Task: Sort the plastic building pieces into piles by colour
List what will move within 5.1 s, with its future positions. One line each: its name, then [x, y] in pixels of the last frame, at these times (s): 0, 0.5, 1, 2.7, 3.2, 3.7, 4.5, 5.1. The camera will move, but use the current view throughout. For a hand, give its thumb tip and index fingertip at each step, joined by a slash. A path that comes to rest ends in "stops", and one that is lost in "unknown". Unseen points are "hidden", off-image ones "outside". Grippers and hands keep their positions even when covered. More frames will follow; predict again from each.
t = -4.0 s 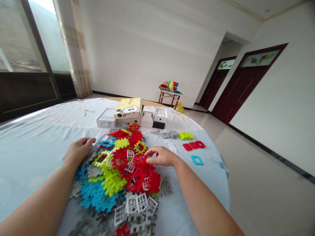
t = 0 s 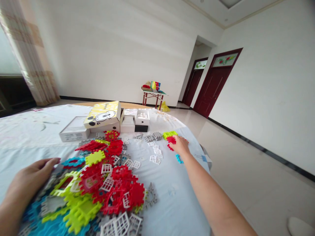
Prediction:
solid red gear piece: [171, 140] [171, 144] [176, 145] [176, 145] hidden hidden hidden hidden
red ring gear: [121, 174] [121, 174] [120, 173] [142, 154] [171, 144] [169, 146] [172, 146] [172, 146]
solid red gear piece: [136, 194] [136, 194] [136, 194] [136, 194] [136, 194] [136, 194] [134, 178] [128, 152]
right hand: [171, 144]/[172, 138] [169, 144]/[169, 139] [125, 179]/[123, 168] [143, 159]/[142, 151] [172, 146]/[173, 141] [165, 147]/[164, 143] [133, 193]/[128, 166] [131, 157]/[132, 143]

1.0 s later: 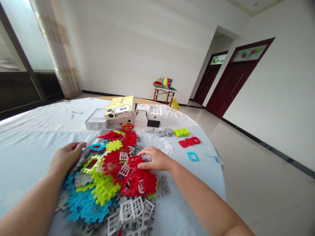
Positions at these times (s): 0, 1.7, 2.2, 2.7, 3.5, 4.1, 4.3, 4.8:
red ring gear: [135, 161] [154, 147] [183, 140] [181, 142] [184, 143] stops
solid red gear piece: [150, 182] [150, 182] [150, 182] [150, 182] [148, 167] [141, 144] [143, 145] [150, 150]
right hand: [140, 167]/[138, 157] [155, 152]/[154, 144] [183, 143]/[184, 138] [176, 143]/[176, 139] [147, 181]/[142, 156] [145, 148]/[145, 136] [148, 145]/[146, 137] [153, 148]/[149, 139]

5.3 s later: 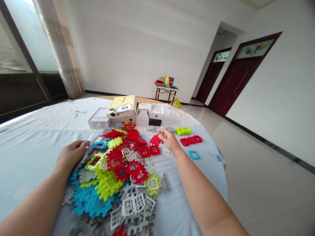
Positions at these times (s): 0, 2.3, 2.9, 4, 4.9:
solid red gear piece: [156, 140] hidden [199, 139] stops
red gear with cutouts: [154, 150] [154, 150] [157, 152] [158, 145] [184, 140]
right hand: [159, 136]/[157, 132] [187, 133]/[188, 128] [156, 155]/[156, 149] [157, 152]/[157, 140] [184, 135]/[184, 130]

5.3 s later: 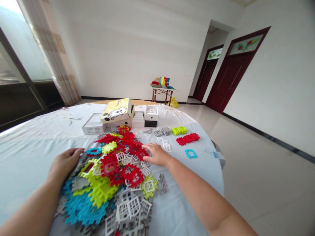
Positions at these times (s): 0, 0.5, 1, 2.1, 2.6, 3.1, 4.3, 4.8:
red gear with cutouts: [143, 154] [149, 149] [154, 151] [184, 138] [186, 139] hidden [185, 138] [185, 138]
red round gear piece: [136, 147] [136, 147] [136, 147] [136, 147] [136, 147] [136, 147] [154, 139] [195, 134]
right hand: [144, 158]/[142, 148] [151, 151]/[151, 149] [151, 156]/[153, 146] [183, 138]/[187, 135] [191, 141]/[187, 138] [179, 137]/[175, 133] [155, 145]/[155, 135] [195, 136]/[196, 130]

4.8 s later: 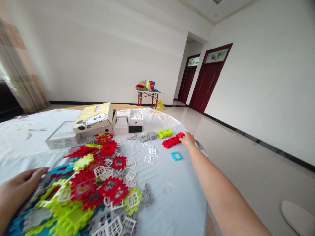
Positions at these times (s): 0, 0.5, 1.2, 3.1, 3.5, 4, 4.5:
red gear with cutouts: [119, 163] [119, 163] [123, 163] [171, 142] stops
white window piece: [130, 162] [130, 162] [130, 162] [130, 162] [131, 162] [147, 146] [148, 147]
right hand: [181, 138]/[181, 133] [176, 138]/[176, 132] [122, 170]/[120, 157] [151, 147]/[150, 143] [130, 167]/[127, 160] [146, 149]/[143, 142] [126, 171]/[125, 165]

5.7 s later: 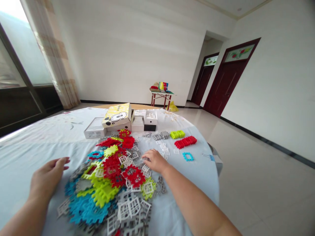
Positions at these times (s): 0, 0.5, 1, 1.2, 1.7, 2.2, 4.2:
red square frame piece: [133, 176] [133, 176] [133, 176] [133, 176] [133, 176] [134, 176] [179, 143]
right hand: [144, 162]/[141, 160] [169, 143]/[166, 140] [168, 149]/[164, 144] [157, 152]/[153, 147] [150, 161]/[149, 157] [138, 169]/[139, 161] [177, 143]/[180, 141]

